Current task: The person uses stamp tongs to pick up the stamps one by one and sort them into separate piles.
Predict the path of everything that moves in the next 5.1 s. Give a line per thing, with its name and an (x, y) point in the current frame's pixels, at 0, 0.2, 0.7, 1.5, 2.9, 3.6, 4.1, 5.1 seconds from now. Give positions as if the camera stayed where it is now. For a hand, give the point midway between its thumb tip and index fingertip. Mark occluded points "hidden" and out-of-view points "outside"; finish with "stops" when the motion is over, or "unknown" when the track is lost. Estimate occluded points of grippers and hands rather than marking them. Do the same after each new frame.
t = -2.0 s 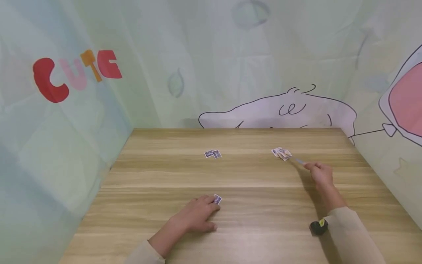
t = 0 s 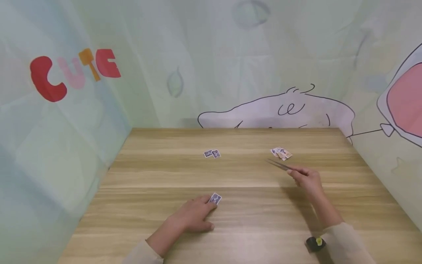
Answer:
metal stamp tongs: (282, 166) (277, 168) (263, 171) (245, 178) (234, 194) stops
right hand: (278, 169) (274, 171) (262, 172) (243, 179) (232, 193) (234, 192) (231, 192) (235, 189)

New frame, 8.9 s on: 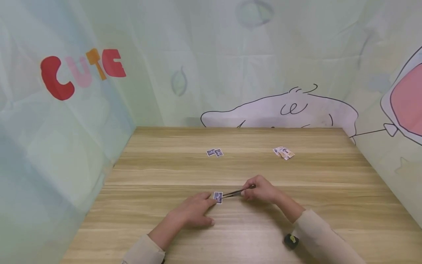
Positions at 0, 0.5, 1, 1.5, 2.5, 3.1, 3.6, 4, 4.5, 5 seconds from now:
metal stamp tongs: (236, 193) (235, 192) (236, 190) (238, 179) (236, 164) (235, 156) (235, 155) (238, 156) (258, 161) (277, 165)
blue stamp with white border: (218, 197) (218, 197) (220, 195) (220, 179) (221, 162) (220, 154) stops
left hand: (208, 208) (209, 208) (209, 207) (210, 195) (205, 176) (202, 167) (199, 165) (202, 167) (197, 174) (195, 178)
right hand: (234, 192) (233, 192) (235, 190) (235, 180) (233, 166) (231, 159) (231, 158) (234, 159) (254, 165) (273, 169)

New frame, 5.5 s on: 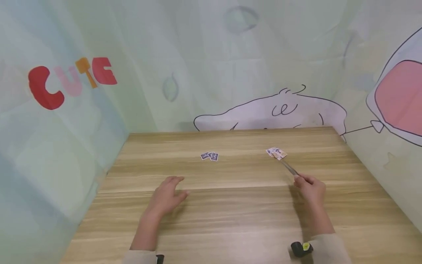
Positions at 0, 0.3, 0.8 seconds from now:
metal stamp tongs: (291, 169) (302, 173) hidden
right hand: (287, 174) (297, 177) unknown

